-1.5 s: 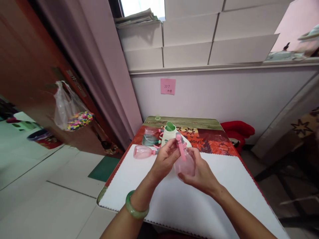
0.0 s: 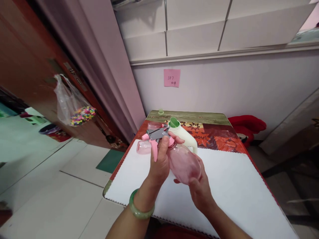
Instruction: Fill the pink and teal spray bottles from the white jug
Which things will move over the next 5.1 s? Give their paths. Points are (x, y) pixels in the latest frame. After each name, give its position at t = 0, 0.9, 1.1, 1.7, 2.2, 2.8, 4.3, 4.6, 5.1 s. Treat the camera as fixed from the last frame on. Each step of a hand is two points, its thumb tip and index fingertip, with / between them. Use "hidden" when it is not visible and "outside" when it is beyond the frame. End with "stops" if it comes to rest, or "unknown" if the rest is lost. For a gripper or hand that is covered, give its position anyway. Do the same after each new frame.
translucent pink spray bottle: (184, 165) (208, 140) (205, 132) (195, 128) (195, 125) (193, 123) (199, 118) stops
pink and grey trigger spray head: (158, 136) (134, 156) (135, 164) stops
left hand: (165, 135)/(174, 137) (134, 154)/(139, 151) (140, 163)/(143, 158) (136, 163)/(140, 161) (139, 163)/(140, 161) stops
right hand: (188, 176)/(189, 155) (203, 150)/(216, 133) (202, 141)/(213, 123) (194, 135)/(202, 118) (194, 134)/(202, 115) (192, 132)/(200, 112) (200, 128)/(205, 107) (199, 127)/(204, 106) (199, 126)/(204, 105)

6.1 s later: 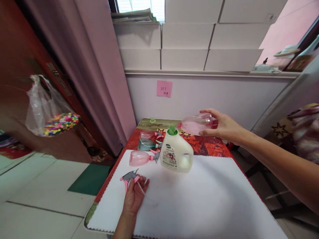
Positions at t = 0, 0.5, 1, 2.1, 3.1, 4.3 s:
translucent pink spray bottle: (197, 123) (194, 122) (191, 124) (179, 117) (185, 115) hidden
pink and grey trigger spray head: (130, 177) (130, 177) (130, 177) (130, 176) (131, 176) (119, 162)
left hand: (134, 177)/(137, 176) (134, 176)/(137, 177) (134, 177)/(138, 176) (134, 177)/(136, 177) (135, 177)/(137, 177) (122, 156)/(127, 156)
right hand: (199, 132)/(199, 113) (197, 131)/(195, 111) (194, 132)/(192, 111) (178, 122)/(176, 102) (183, 117)/(183, 104) unknown

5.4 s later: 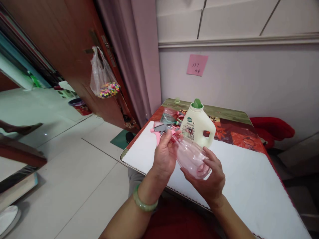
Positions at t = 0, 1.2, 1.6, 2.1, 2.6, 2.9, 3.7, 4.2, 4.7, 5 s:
translucent pink spray bottle: (193, 158) (183, 157) (186, 167) (177, 164) (155, 148) (155, 139) (157, 132) (161, 126) stops
pink and grey trigger spray head: (161, 129) (153, 132) (163, 134) (160, 135) (170, 135) (169, 140) (170, 137) (174, 132) stops
left hand: (170, 129)/(174, 130) (162, 135)/(165, 134) (171, 142)/(175, 138) (168, 142)/(171, 140) (159, 158)/(153, 143) (153, 146)/(152, 129) (154, 136)/(154, 124) (159, 130)/(158, 117) (153, 132)/(146, 120) (163, 157)/(161, 147)
right hand: (184, 167)/(204, 158) (184, 168)/(193, 149) (196, 161)/(172, 174) (172, 180)/(184, 156) (184, 163)/(186, 156) (188, 162)/(190, 159) (187, 162)/(188, 161) (187, 162)/(188, 161) (193, 159)/(194, 156) (208, 139)/(221, 134)

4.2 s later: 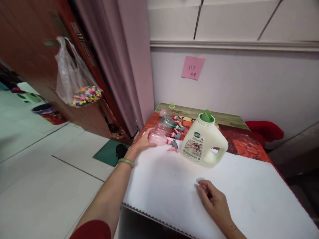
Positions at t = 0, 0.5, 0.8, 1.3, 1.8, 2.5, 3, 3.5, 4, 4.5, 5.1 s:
white jug with green spout: (203, 142) (203, 142) (203, 142) (206, 146) (209, 152) (199, 150) (143, 153) stops
left hand: (157, 146)/(155, 129) (151, 150)/(140, 134) (168, 185)/(163, 171) (193, 208)/(189, 190) (215, 206)/(203, 177) (210, 163)/(199, 155) (138, 166)/(130, 165) unknown
right hand: (198, 189)/(199, 186) (206, 186)/(206, 179) (225, 160)/(237, 151) (224, 147)/(225, 153) unknown

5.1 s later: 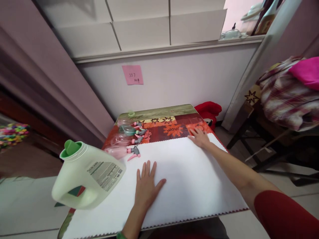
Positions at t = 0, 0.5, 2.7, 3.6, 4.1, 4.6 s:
left hand: (162, 179)/(155, 163) (159, 179)/(152, 164) (154, 149)/(153, 136) (161, 140)/(164, 131) (177, 164)/(176, 148) (158, 138)/(160, 158)
right hand: (188, 136)/(190, 129) (177, 132)/(179, 127) (157, 138)/(144, 133) (168, 146)/(147, 137) (160, 138)/(147, 140) (151, 149)/(158, 154)

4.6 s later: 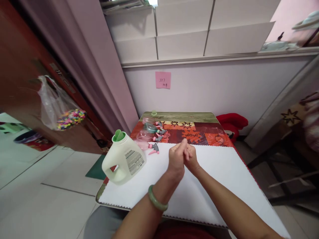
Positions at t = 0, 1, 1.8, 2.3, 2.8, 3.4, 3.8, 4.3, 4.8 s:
left hand: (188, 141)/(187, 158) (154, 136)/(174, 126) (186, 135)/(184, 133) (187, 130)/(190, 138) (190, 135)/(197, 131) (184, 141)/(184, 140) (182, 129)/(185, 146) (182, 112)/(188, 133) (177, 152)/(174, 152)
right hand: (176, 149)/(181, 154) (193, 132)/(178, 135) (208, 129)/(187, 126) (199, 145)/(187, 128) unknown

